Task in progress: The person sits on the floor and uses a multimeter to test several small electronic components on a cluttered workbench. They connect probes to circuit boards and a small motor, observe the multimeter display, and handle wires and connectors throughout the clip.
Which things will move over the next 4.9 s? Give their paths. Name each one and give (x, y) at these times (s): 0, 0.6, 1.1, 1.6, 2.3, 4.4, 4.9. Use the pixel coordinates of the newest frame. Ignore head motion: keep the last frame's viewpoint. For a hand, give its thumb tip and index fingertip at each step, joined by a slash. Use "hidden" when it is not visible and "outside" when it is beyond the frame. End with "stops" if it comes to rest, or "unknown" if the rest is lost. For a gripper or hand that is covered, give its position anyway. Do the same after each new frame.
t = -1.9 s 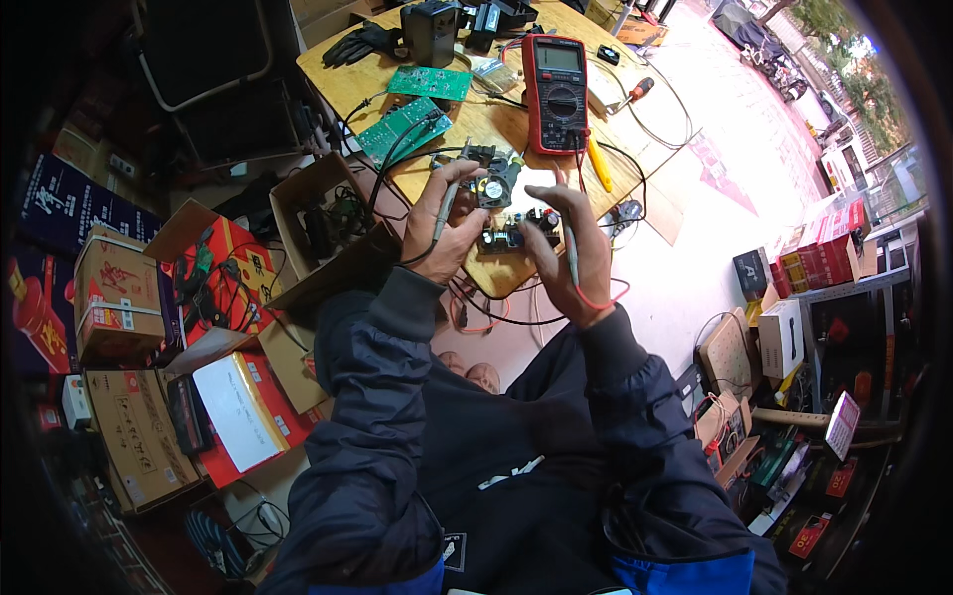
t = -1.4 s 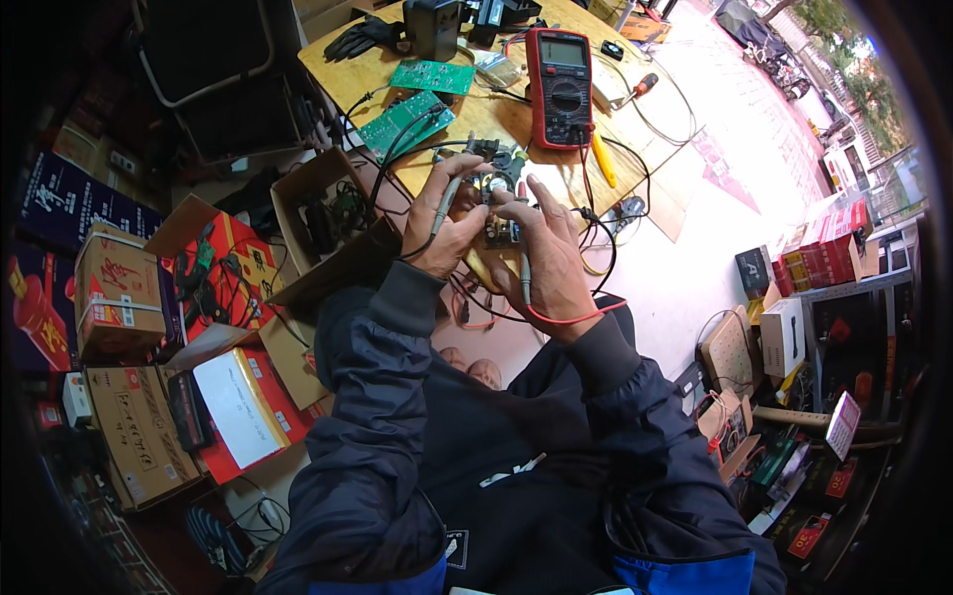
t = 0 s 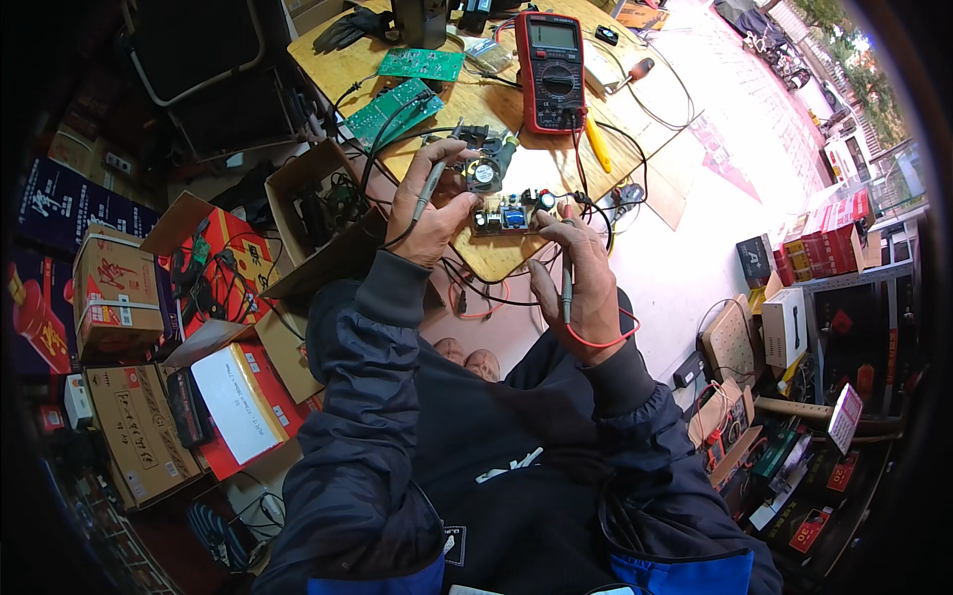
small black cooling fan: (482, 174) (481, 174) (481, 174) (480, 174) (480, 174) (443, 191) (443, 191)
grey multimeter probe with black lead: (429, 187) (430, 187) (430, 186) (429, 186) (429, 185) (416, 251) (417, 250)
left hand: (472, 199)/(464, 147) (472, 199)/(466, 148) (470, 200)/(464, 148) (470, 199)/(464, 148) (470, 199)/(465, 147) (456, 235)/(444, 215) unknown

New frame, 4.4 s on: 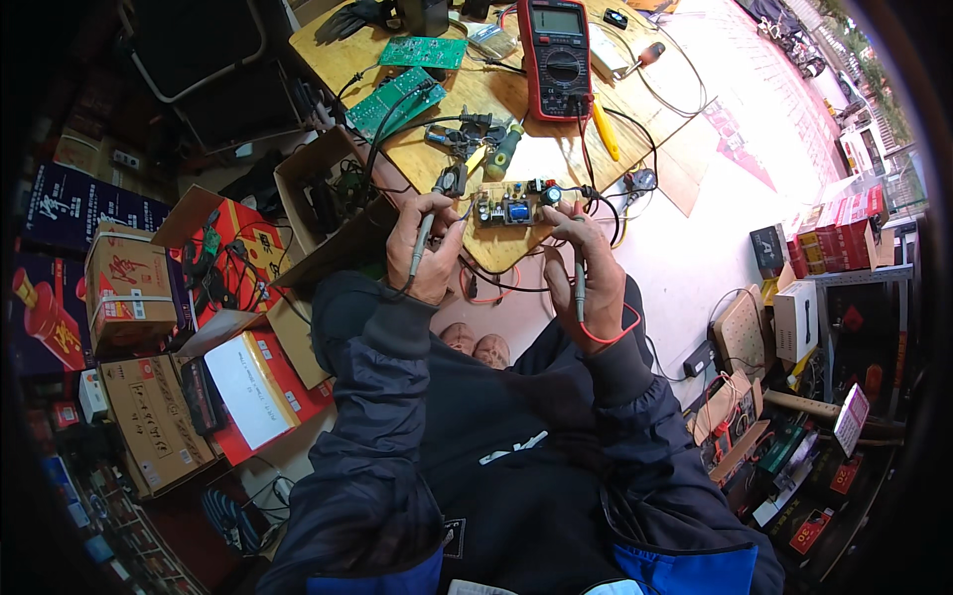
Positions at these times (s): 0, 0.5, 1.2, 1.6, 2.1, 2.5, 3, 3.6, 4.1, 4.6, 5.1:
grey multimeter probe with red lead: (579, 283) (581, 278) (625, 233) (630, 257) (627, 260) (625, 258) (625, 259) (619, 262) (619, 261) (636, 260) hidden
right hand: (557, 253)/(554, 217) (555, 252)/(553, 215) (599, 214)/(612, 188) (602, 232)/(614, 207) (602, 234)/(612, 212) (600, 232)/(611, 210) (594, 232)/(610, 210) (593, 234)/(603, 212) (592, 235)/(602, 214) (609, 233)/(624, 204) (593, 203)/(587, 178)

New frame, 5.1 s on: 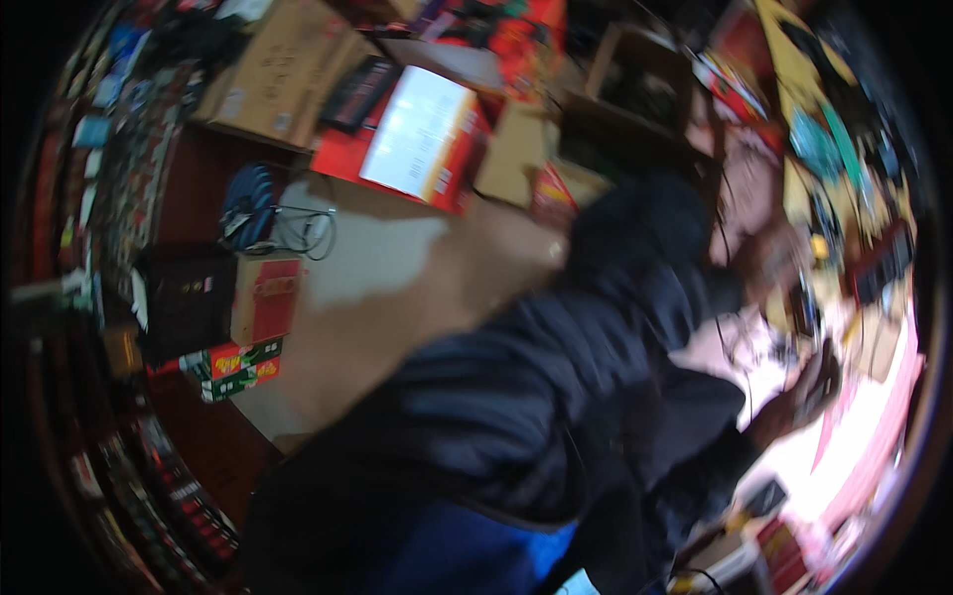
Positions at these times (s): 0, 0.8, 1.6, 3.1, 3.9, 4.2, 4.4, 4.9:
power supply circuit board with attached cable: (804, 309) (804, 309) (804, 309) (787, 313) (773, 315) (766, 311) (766, 288) (810, 280)
grey multimeter probe with black lead: hidden hidden hidden (720, 336) (710, 322) (710, 306) (717, 296) (774, 250)
grey multimeter probe with red lead: hidden hidden hidden (753, 424) (733, 420) (734, 426) (729, 426) (789, 399)
left hand: (801, 252)/(803, 252) (810, 247)/(810, 243) (804, 250)/(806, 234) (758, 330)/(755, 327) (754, 311)/(771, 330) (751, 311)/(756, 314) (758, 313)/(746, 287) (792, 293)/(795, 258)
right hand: (820, 361)/(831, 345) (832, 323)/(842, 317) (826, 374)/(840, 359) (762, 373)/(782, 369) (735, 374)/(753, 370) (735, 377)/(755, 375) (726, 382)/(749, 376) (787, 364)/(805, 358)

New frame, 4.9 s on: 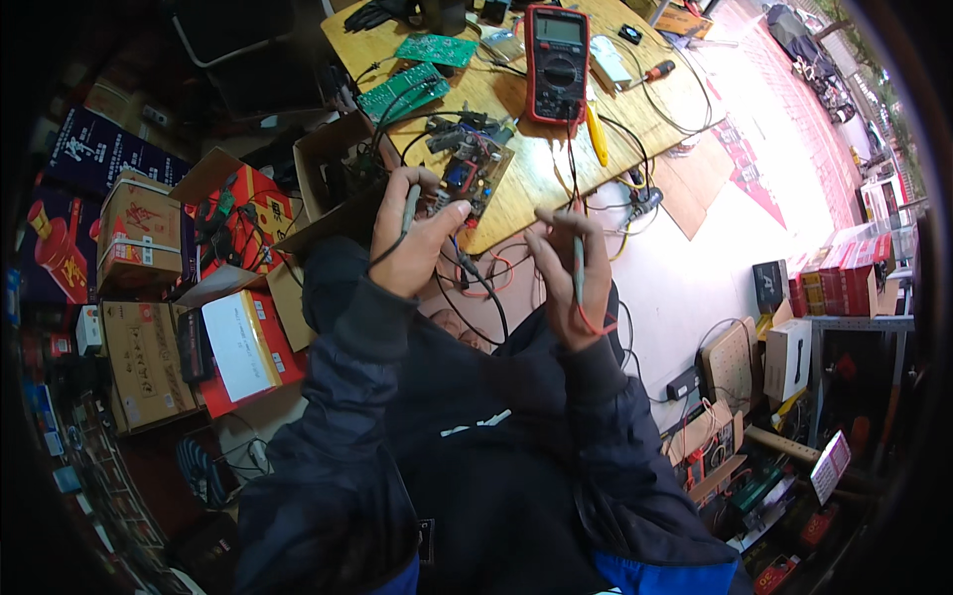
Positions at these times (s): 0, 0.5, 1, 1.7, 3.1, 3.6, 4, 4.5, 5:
power supply circuit board with attached cable: (471, 178) (472, 179) (466, 181) (461, 185) (458, 184) stops
grey multimeter probe with black lead: (410, 208) (422, 185) (419, 188) (404, 184) (396, 184) (396, 183) (395, 183) (388, 184) (384, 184)
grey multimeter probe with red lead: (578, 260) (558, 223) (546, 232) (540, 237) stops
left hand: (464, 208)/(440, 185) (462, 199)/(443, 169) (463, 202)/(443, 169) (456, 198)/(434, 167) (452, 199)/(432, 168) (452, 198)/(433, 169) (453, 197)/(431, 170) (447, 197)/(427, 169) (441, 196)/(422, 168)
right hand: (535, 245)/(553, 219) (528, 207)/(540, 178) (517, 219)/(525, 195) (514, 224)/(521, 200) stops

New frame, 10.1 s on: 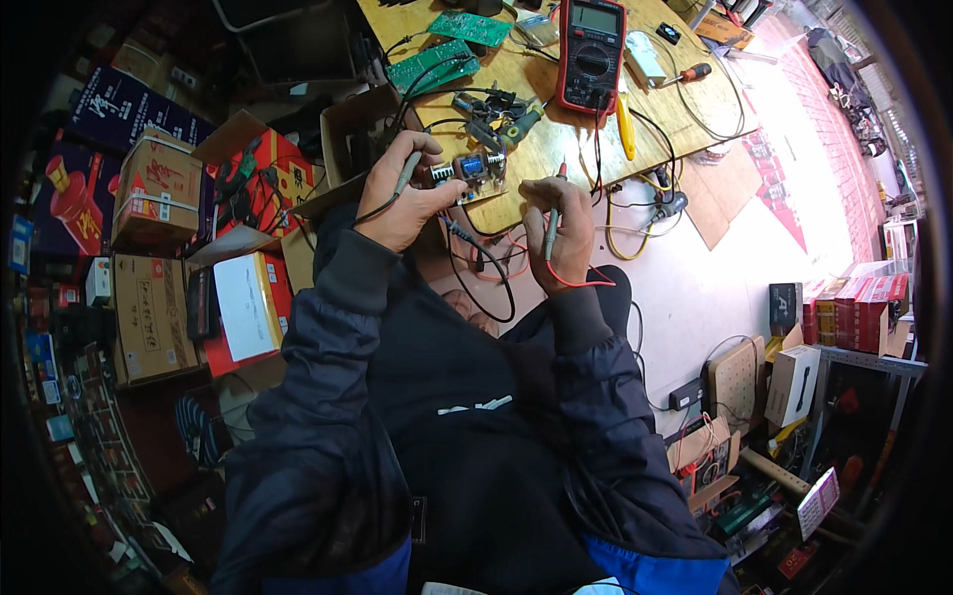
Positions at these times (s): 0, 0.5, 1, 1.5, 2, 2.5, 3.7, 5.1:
power supply circuit board with attached cable: (469, 174) (470, 174) (467, 178) (468, 182) (469, 188) (467, 193) (412, 204) (456, 230)
grey multimeter probe with black lead: (407, 171) (407, 172) (403, 178) (397, 184) (395, 194) (395, 202) hidden hidden
grey multimeter probe with red lead: (552, 228) (552, 227) (553, 227) (553, 228) (553, 228) (554, 228) (556, 229) (546, 263)
left hand: (456, 185)/(442, 155) (456, 186)/(440, 155) (458, 191)/(441, 162) (456, 194)/(435, 170) (451, 199)/(431, 176) (448, 206)/(430, 178) (401, 213)/(434, 199) (458, 249)/(457, 213)
right hand: (535, 211)/(542, 186) (535, 208)/(541, 186) (535, 208)/(541, 186) (535, 207)/(541, 185) (533, 209)/(539, 186) (532, 210)/(539, 187) (536, 211)/(539, 188) (485, 281)/(507, 221)

